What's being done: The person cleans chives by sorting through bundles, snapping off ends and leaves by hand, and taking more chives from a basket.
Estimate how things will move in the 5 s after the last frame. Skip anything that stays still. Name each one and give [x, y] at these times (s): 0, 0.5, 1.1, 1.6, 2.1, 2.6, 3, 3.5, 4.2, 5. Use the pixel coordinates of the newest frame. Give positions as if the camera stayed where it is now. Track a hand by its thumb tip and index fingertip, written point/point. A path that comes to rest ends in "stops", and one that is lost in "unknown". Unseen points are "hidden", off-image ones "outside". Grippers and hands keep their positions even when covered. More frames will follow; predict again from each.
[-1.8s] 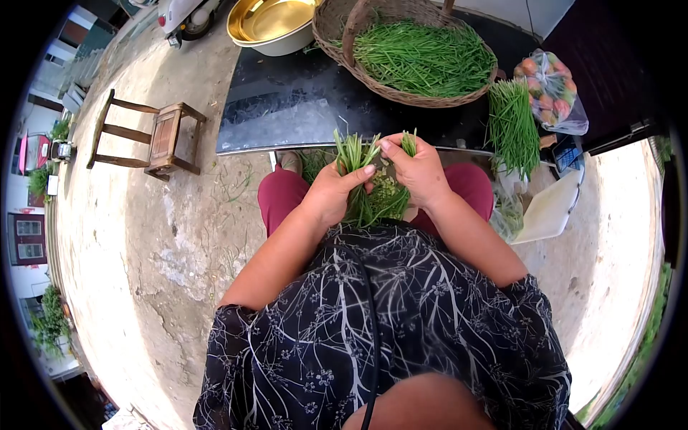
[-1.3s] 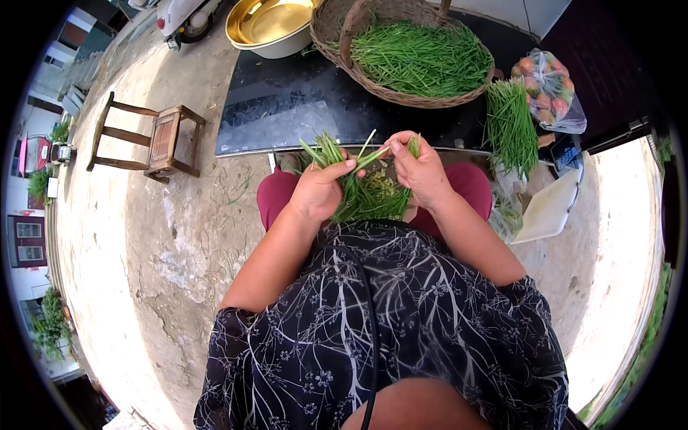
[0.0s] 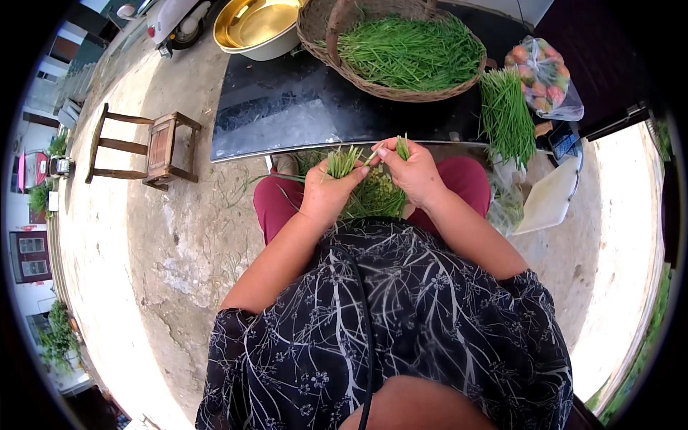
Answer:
bunch of green chives: [343, 170] [346, 174] [349, 176] [336, 177] [322, 185] [344, 176] [345, 182] [306, 168] [340, 172] [338, 175]
small bunch of green chives: [402, 167] [400, 166] [398, 169] [449, 154] [439, 150] [388, 169] [396, 177] [425, 173] [407, 167] [441, 156]
left hand: [366, 172]/[360, 165] [365, 175]/[359, 170] [372, 178]/[372, 172] [360, 179]/[359, 177] [326, 160]/[329, 161] [371, 180]/[374, 168] [355, 166]/[359, 161] [317, 153]/[316, 154] [362, 174]/[359, 169] [359, 179]/[359, 177]
right hand: [381, 150]/[377, 150] [382, 161]/[380, 163] [375, 152]/[371, 159] [463, 107]/[450, 111] [464, 121]/[448, 125] [358, 164]/[358, 160] [372, 155]/[368, 158] [410, 130]/[406, 133] [384, 161]/[386, 158] [459, 107]/[445, 109]

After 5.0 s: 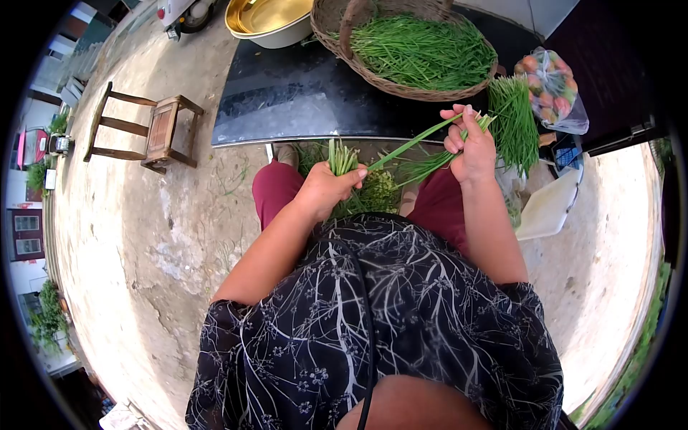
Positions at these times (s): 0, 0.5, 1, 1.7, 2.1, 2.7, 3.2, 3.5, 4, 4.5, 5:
bunch of green chives: [342, 167] [328, 177] [351, 169] [336, 169] [307, 158] [360, 158] [336, 158] [342, 160] [343, 157] [345, 154] [340, 167]
small bunch of green chives: [446, 156] [436, 157] [394, 166] [435, 167] [441, 169] [409, 165] [495, 157] [551, 129] [514, 109] hidden hidden
left hand: [363, 172]/[363, 171] [337, 154]/[342, 154] [378, 176]/[377, 172] [357, 165]/[357, 167] [318, 142]/[318, 144] [384, 161]/[381, 161] [352, 145]/[350, 152] [353, 145]/[352, 155] [357, 143]/[359, 139] [361, 147]/[368, 140] [353, 168]/[354, 153]
right hand: [468, 109]/[454, 109] [459, 131]/[442, 127] [369, 158]/[368, 158] [441, 117]/[437, 123] [434, 125]/[431, 126] [391, 167]/[384, 146] [498, 127]/[492, 124] [547, 115]/[548, 116] [512, 84]/[534, 72] [371, 136]/[364, 126] [350, 145]/[345, 138]

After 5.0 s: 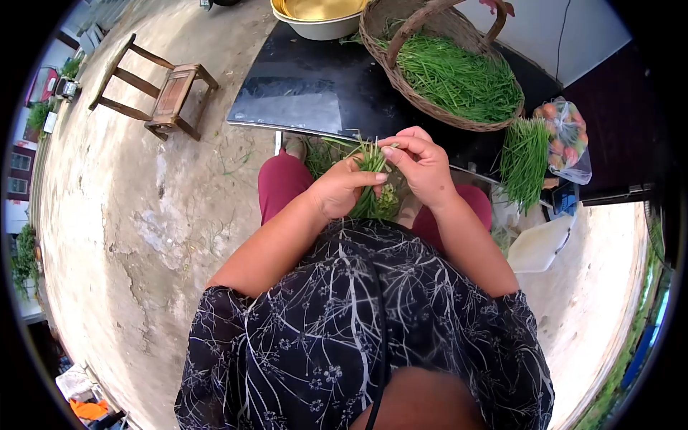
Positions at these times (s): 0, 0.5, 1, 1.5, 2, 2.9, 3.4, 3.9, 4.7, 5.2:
bunch of green chives: [371, 172] [372, 178] [343, 179] [331, 164] [410, 168] [330, 182] [363, 198] [309, 177] [360, 196] [357, 199]
left hand: [385, 176]/[387, 161] [389, 185]/[392, 170] [345, 148]/[355, 149] [319, 135]/[330, 136] [310, 139]/[284, 135] [325, 148]/[344, 147] [381, 200]/[385, 201] [316, 150]/[312, 152] [385, 203]/[382, 195] [380, 203]/[381, 200]
right hand: [388, 152]/[383, 145] [399, 152]/[392, 152] [388, 177]/[382, 178] [357, 205]/[372, 138] [403, 167]/[392, 159] [419, 200]/[423, 173] [384, 176]/[383, 173] [437, 160]/[432, 159] [403, 179]/[403, 179] [409, 177]/[410, 184]

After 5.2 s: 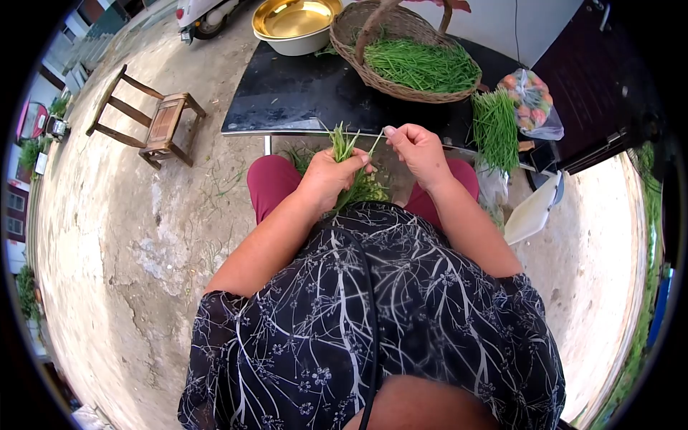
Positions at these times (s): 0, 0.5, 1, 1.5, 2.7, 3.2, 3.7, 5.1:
bunch of green chives: [345, 159] [344, 160] [348, 162] [345, 160] [343, 168] [324, 163] [347, 161] [323, 156]
thin bunch of green chives: hidden hidden hidden hidden [413, 140] [420, 143] [384, 147] [433, 152]
left hand: [366, 158]/[366, 158] [364, 158]/[365, 158] [371, 158]/[371, 158] [367, 156]/[369, 158] [365, 175]/[370, 171] [341, 149]/[345, 153] [370, 163]/[367, 161] [344, 147]/[345, 148]
right hand: [386, 133]/[389, 142] [404, 121]/[402, 139] [376, 142]/[368, 145] [386, 137]/[376, 133] [462, 105]/[452, 104] [468, 106]/[457, 108] [358, 147]/[355, 145] [453, 103]/[443, 103]

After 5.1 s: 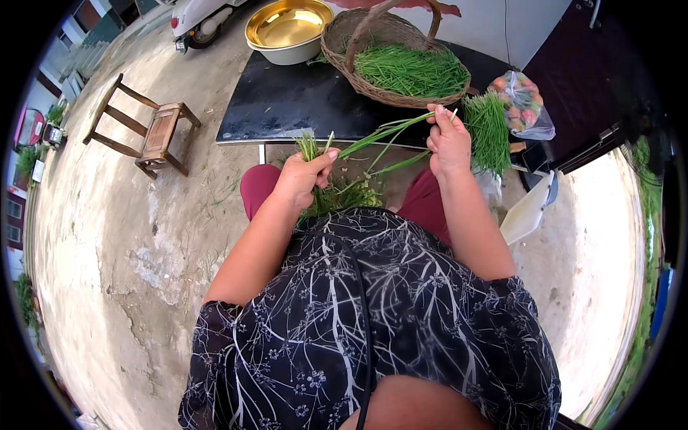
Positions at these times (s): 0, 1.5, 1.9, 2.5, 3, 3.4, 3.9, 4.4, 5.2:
bunch of green chives: [314, 163] [329, 164] [331, 164] [336, 166] [338, 171] [325, 169] [334, 166] [306, 166] [345, 175]
thin bunch of green chives: [421, 156] [400, 185] [399, 185] [398, 181] [404, 171] [408, 159] [398, 179] [409, 176] [382, 163]
left hand: [334, 153]/[335, 155] [353, 160]/[349, 159] [352, 161]/[353, 160] [357, 162]/[356, 160] [360, 171]/[359, 169] [341, 160]/[345, 162] [353, 159]/[357, 153] [313, 142]/[323, 148] [368, 178]/[370, 180]
right hand: [440, 107]/[430, 108] [380, 145]/[379, 144] [386, 139]/[390, 122] [388, 137]/[390, 142] [408, 119]/[396, 127] [442, 117]/[425, 121] [384, 135]/[377, 142] [408, 122]/[399, 127] [355, 160]/[351, 164]

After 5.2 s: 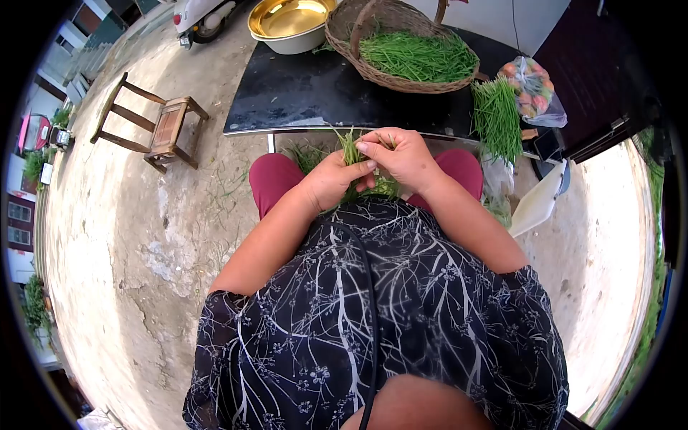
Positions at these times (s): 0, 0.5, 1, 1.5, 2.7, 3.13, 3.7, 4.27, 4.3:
bunch of green chives: [351, 161] [340, 158] [322, 161] [348, 162] [328, 158] [308, 161] [313, 139] [330, 135] [335, 134]
thin bunch of green chives: [389, 148] [430, 156] [414, 139] [389, 151] [434, 150] [452, 134] [419, 146] [412, 139] [411, 139]
left hand: [375, 164]/[377, 166] [360, 154]/[365, 153] [337, 141]/[343, 142] [371, 166]/[377, 151] [345, 148]/[348, 144] [312, 142]/[312, 141] [334, 124]/[333, 123] [356, 127]/[359, 123] [358, 126]/[361, 121]
right hand: [362, 146]/[357, 150] [438, 103]/[431, 104] [430, 107]/[420, 103] [366, 142]/[355, 142] [447, 100]/[442, 100] [487, 100]/[478, 95] [433, 101]/[417, 102] [417, 103]/[400, 106] [415, 104]/[398, 107]

